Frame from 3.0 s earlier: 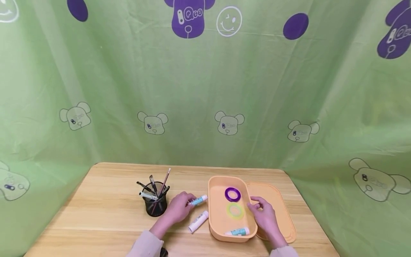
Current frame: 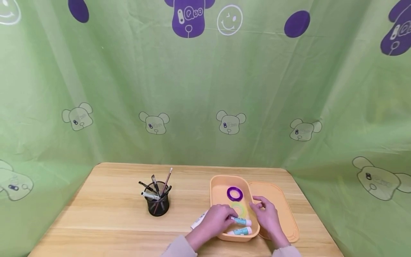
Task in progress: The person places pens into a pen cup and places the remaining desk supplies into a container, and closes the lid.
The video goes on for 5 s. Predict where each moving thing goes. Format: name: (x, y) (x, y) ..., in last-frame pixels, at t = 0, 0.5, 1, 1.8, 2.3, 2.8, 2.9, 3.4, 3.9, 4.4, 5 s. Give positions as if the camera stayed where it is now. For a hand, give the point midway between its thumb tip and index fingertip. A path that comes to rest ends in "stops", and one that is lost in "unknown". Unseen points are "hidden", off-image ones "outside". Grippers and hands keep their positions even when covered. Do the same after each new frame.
white glue stick: (198, 221) (198, 221) (198, 221) (198, 221) (198, 221) (198, 221) (198, 221) (198, 221) (200, 221) (197, 213) (200, 203)
left hand: (247, 217) (247, 218) (245, 219) (246, 216) (241, 207) (222, 199) (220, 200) (211, 215) (209, 220) (206, 213) (206, 203)

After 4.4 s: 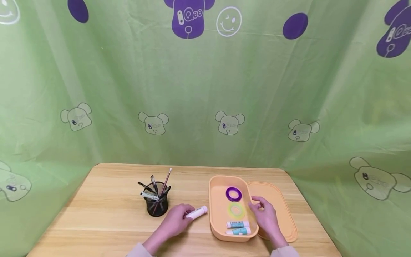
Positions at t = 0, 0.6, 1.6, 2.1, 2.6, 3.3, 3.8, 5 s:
white glue stick: (196, 213) (199, 203) (222, 208) (230, 210) (235, 215) (237, 218) stops
left hand: (205, 213) (206, 204) (228, 207) (236, 208) (241, 212) stops

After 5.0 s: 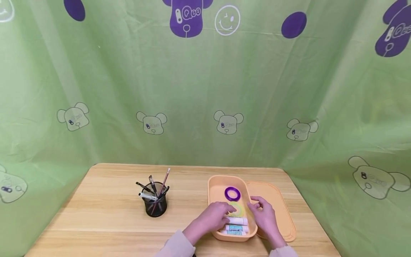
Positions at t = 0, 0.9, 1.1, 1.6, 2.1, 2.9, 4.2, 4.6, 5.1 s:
left hand: (242, 214) (221, 191) stops
right hand: (258, 198) (259, 198) (259, 198) (257, 196) (275, 197) (300, 216) (297, 214) (298, 212) (304, 215)

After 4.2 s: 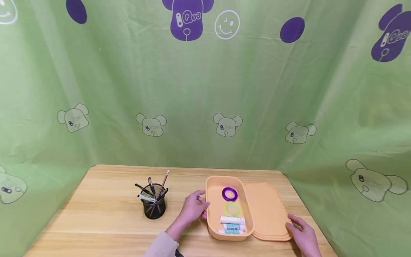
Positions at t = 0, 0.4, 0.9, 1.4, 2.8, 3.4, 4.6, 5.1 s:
peach plastic container lid: (266, 211) (268, 208) (269, 206) (272, 201) (259, 189) (248, 190) (236, 192) (235, 198)
right hand: (296, 216) (296, 214) (302, 217) (309, 212) (297, 201) (285, 201) (253, 212) (241, 218)

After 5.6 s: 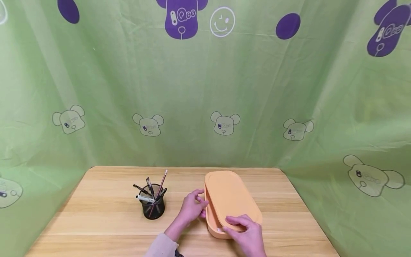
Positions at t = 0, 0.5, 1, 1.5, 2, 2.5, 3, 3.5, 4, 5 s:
left hand: (217, 195) (217, 195) (217, 196) (220, 197) (223, 198) (224, 199) (221, 198) (219, 198) (219, 198) (219, 202)
right hand: (235, 221) (233, 223) (238, 215) (263, 197) (265, 202) (264, 204) (260, 206) (258, 208) (258, 207) (258, 210)

